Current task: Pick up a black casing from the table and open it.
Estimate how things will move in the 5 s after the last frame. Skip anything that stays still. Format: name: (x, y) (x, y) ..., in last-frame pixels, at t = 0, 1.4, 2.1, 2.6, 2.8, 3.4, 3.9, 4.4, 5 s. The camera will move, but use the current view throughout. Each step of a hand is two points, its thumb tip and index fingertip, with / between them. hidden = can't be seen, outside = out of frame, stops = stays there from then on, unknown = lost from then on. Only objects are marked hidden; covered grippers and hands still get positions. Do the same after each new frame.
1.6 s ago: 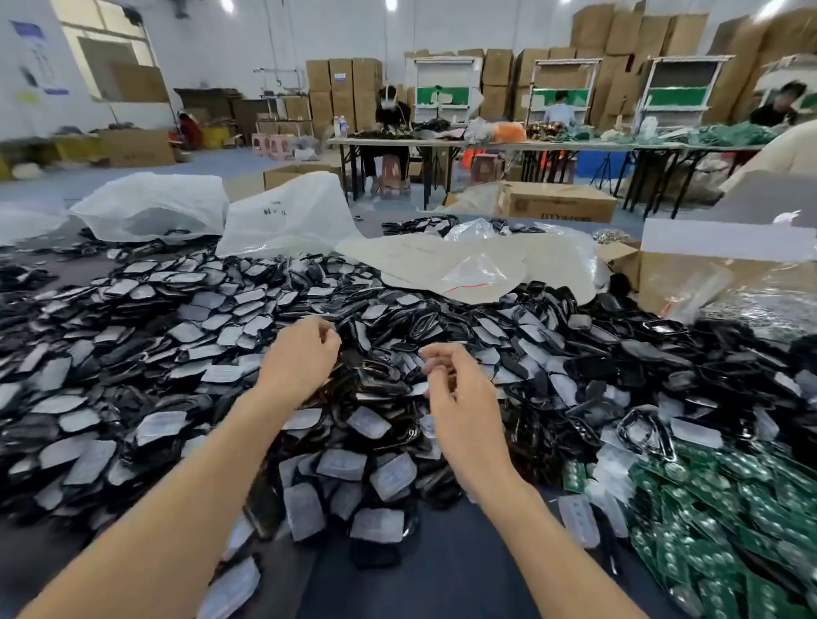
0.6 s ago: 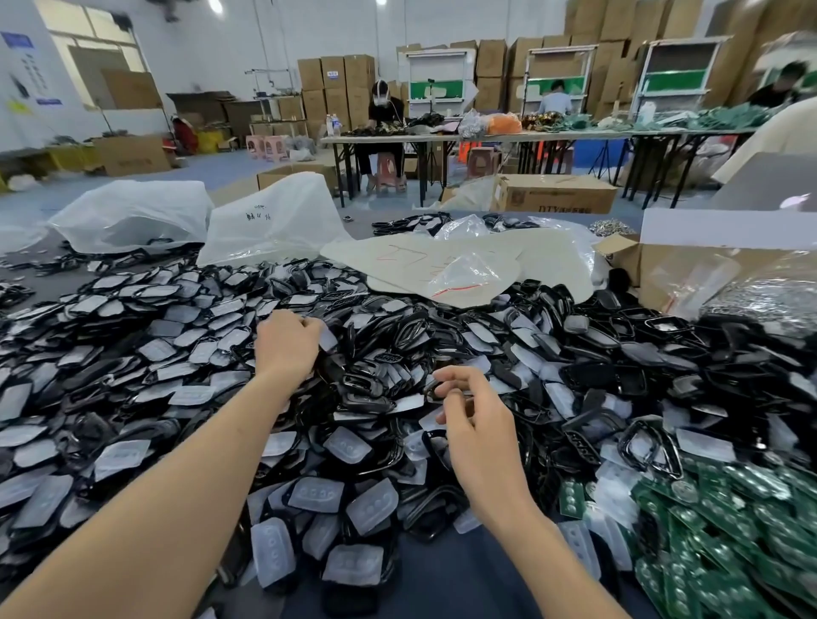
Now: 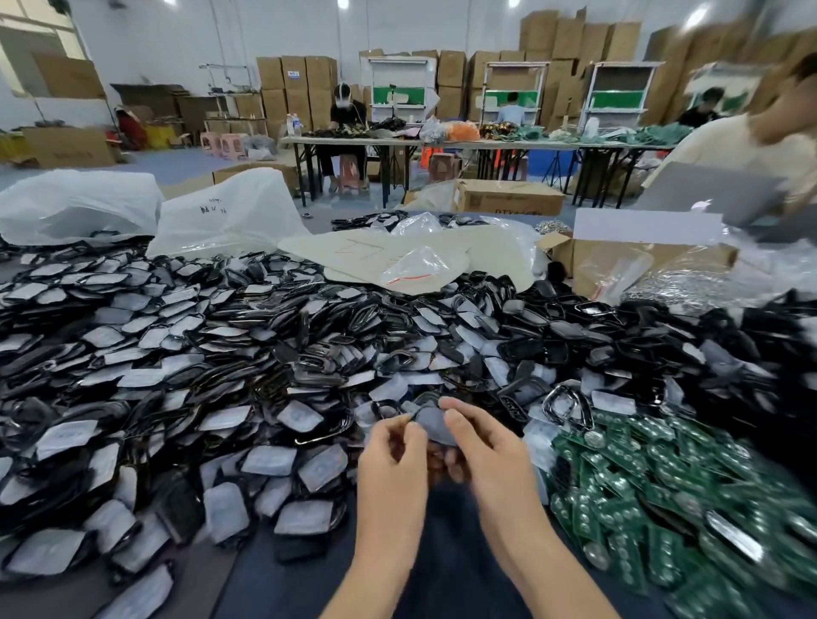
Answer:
black casing half with translucent button cover: (433, 424) (454, 453) (455, 451) (454, 454) (445, 461) (434, 505) (436, 525) stops
left hand: (412, 421)/(424, 422) (435, 435)/(475, 440) (433, 442)/(475, 439) (436, 445)/(475, 439) (436, 465)/(455, 438) (415, 512)/(459, 465) (421, 542)/(423, 528) (423, 547)/(419, 544) (449, 433)/(449, 440)
right hand: (446, 413)/(434, 401) (463, 447)/(446, 433) (464, 446)/(450, 434) (464, 447)/(448, 438) (455, 454)/(444, 445) (439, 508)/(433, 489) (440, 536)/(444, 511) (442, 538)/(449, 529) (513, 472)/(496, 466)

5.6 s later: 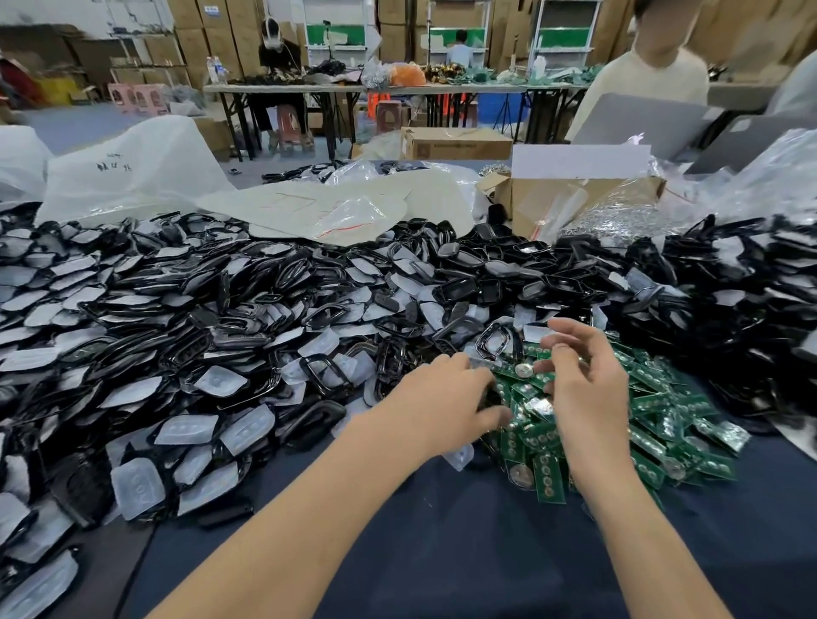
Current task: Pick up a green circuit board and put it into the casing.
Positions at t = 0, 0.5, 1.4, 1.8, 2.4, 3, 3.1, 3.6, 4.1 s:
green circuit board: hidden hidden (397, 322) (357, 311) (368, 313) (385, 314) (387, 314) (399, 320) (401, 319)
plain black casing half: hidden hidden (496, 277) (442, 307) (466, 300) (426, 317) (418, 319) (409, 321) (406, 318)
left hand: (509, 408)/(486, 381) (508, 397)/(495, 371) (394, 329)/(394, 310) (357, 303)/(360, 287) (373, 307)/(375, 285) (380, 310)/(374, 295) (378, 311)/(373, 298) (386, 319)/(383, 309) (390, 317)/(385, 307)
right hand: (561, 346)/(549, 325) (547, 304)/(535, 286) (500, 273)/(494, 276) (453, 304)/(442, 288) (452, 297)/(457, 300) (428, 322)/(414, 323) (422, 332)/(406, 322) (412, 332)/(415, 324) (412, 329)/(414, 323)

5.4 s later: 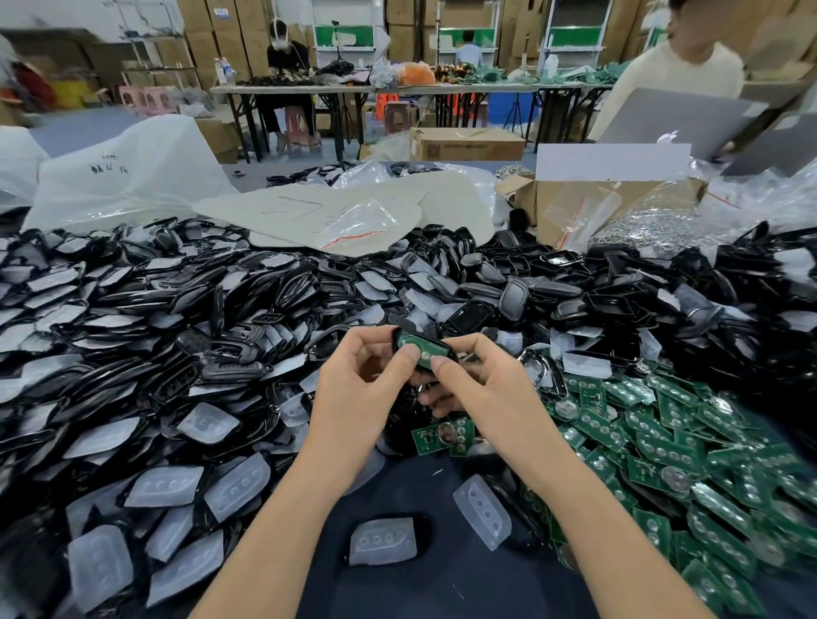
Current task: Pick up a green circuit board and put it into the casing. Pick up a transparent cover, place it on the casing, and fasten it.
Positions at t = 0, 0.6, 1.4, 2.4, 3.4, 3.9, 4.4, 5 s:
black casing half with translucent button cover: (384, 541) (384, 541) (388, 528) (436, 362) (436, 366) (445, 368) (442, 366) (396, 341)
green circuit board: (423, 350) (441, 352) (479, 370) hidden hidden hidden hidden (466, 340)
plain black casing half: (425, 347) (436, 352) (476, 373) (452, 350) (452, 352) (463, 351) (456, 352) (467, 340)
left hand: (412, 348)/(404, 337) (403, 364)/(404, 345) (395, 508)/(386, 507) (437, 370)/(431, 356) (434, 371)/(438, 355) (442, 377)/(447, 352) (438, 370)/(439, 358) (396, 344)/(391, 337)
right hand: (434, 357)/(435, 346) (435, 354)/(435, 346) (472, 368)/(465, 331) (450, 336)/(441, 348) (448, 336)/(443, 347) (448, 333)/(431, 336) (453, 329)/(425, 332) (447, 344)/(438, 323)

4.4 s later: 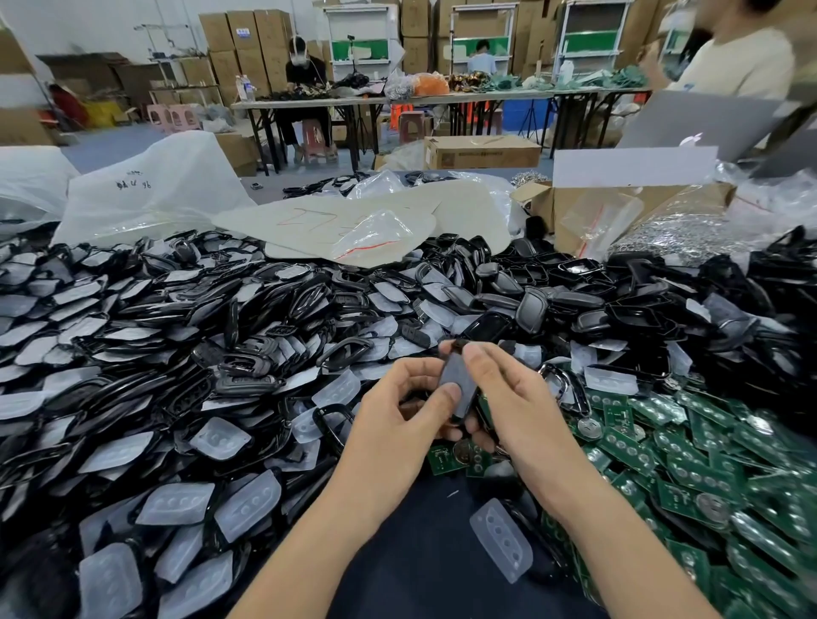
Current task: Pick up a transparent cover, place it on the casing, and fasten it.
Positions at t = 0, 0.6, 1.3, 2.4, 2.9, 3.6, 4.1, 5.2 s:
black casing half with translucent button cover: (457, 382) (409, 356) (415, 360) (423, 367) (423, 366) (449, 363) (458, 355) (452, 364)
green circuit board: hidden (482, 355) (478, 361) (456, 374) (452, 375) hidden hidden hidden
plain black casing half: (471, 368) (483, 355) (479, 360) (459, 370) (454, 372) (458, 356) (465, 350) (454, 360)
left hand: (453, 385)/(454, 373) (409, 358)/(405, 351) (414, 363)/(411, 352) (427, 371)/(422, 355) (430, 376)/(435, 369) (434, 384)/(444, 348) (448, 380)/(460, 349) (425, 367)/(431, 355)
right hand: (469, 344)/(439, 346) (462, 359)/(453, 337) (455, 358)/(443, 356) (443, 380)/(439, 362) (445, 372)/(423, 378) (444, 366)/(433, 366) (447, 373)/(439, 350) (473, 352)/(450, 332)

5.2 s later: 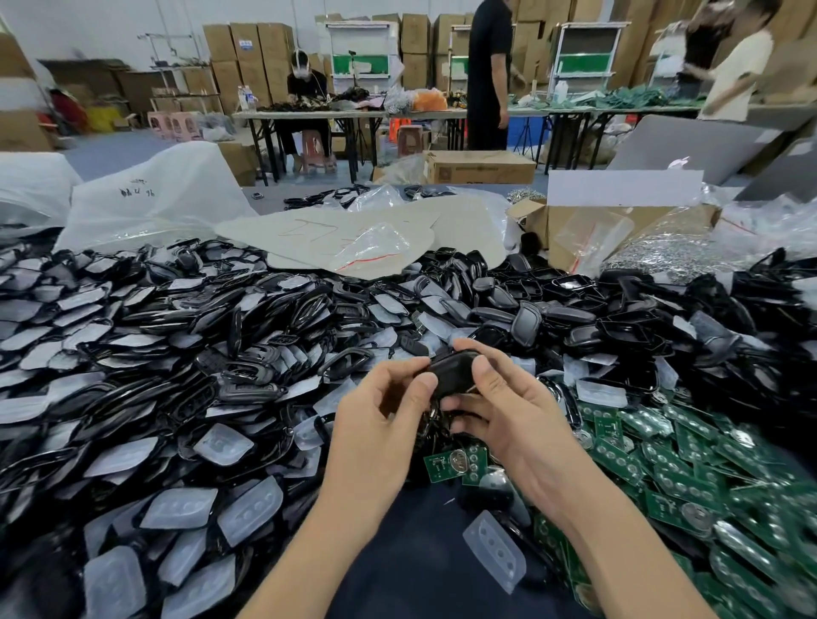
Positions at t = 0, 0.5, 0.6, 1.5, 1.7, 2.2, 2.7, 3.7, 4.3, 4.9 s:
left hand: (425, 378)/(431, 367) (426, 377)/(441, 361) (428, 380)/(442, 361) (438, 389)/(443, 370) (442, 390)/(445, 369) (428, 389)/(436, 370) (442, 389)/(447, 362) (410, 362)/(421, 361) (435, 381)/(437, 363) (397, 382)/(413, 368)
right hand: (472, 364)/(449, 345) (475, 360)/(453, 350) (470, 360)/(447, 350) (472, 368)/(450, 364) (472, 370)/(451, 367) (471, 371)/(447, 372) (475, 364)/(455, 362) (475, 355)/(472, 349) (479, 353)/(476, 357) (468, 369)/(479, 371)

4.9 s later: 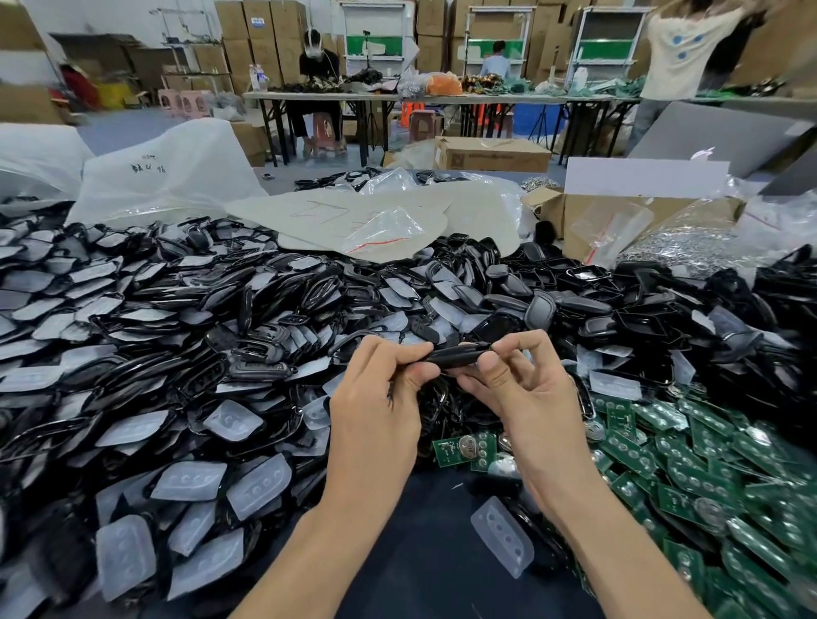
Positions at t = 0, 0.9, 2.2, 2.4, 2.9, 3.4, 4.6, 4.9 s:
black casing half with translucent button cover: (457, 355) (455, 349) (443, 368) (440, 370) (439, 363) (434, 386) (442, 368) (450, 365)
plain black casing half: (457, 355) (455, 348) (443, 366) (440, 369) (439, 363) (434, 386) (442, 368) (450, 365)
left hand: (409, 365)/(426, 352) (437, 362)/(438, 339) (444, 373)/(449, 353) (441, 374)/(449, 355) (436, 356)/(445, 345) (435, 355)/(450, 363) (416, 334)/(465, 349) (438, 334)/(467, 346)
right hand: (484, 354)/(494, 356) (494, 338)/(492, 342) (463, 371)/(479, 373) (461, 374)/(478, 375) (464, 360)/(464, 357) (450, 380)/(456, 366) (456, 368)/(472, 368) (462, 367)/(475, 367)

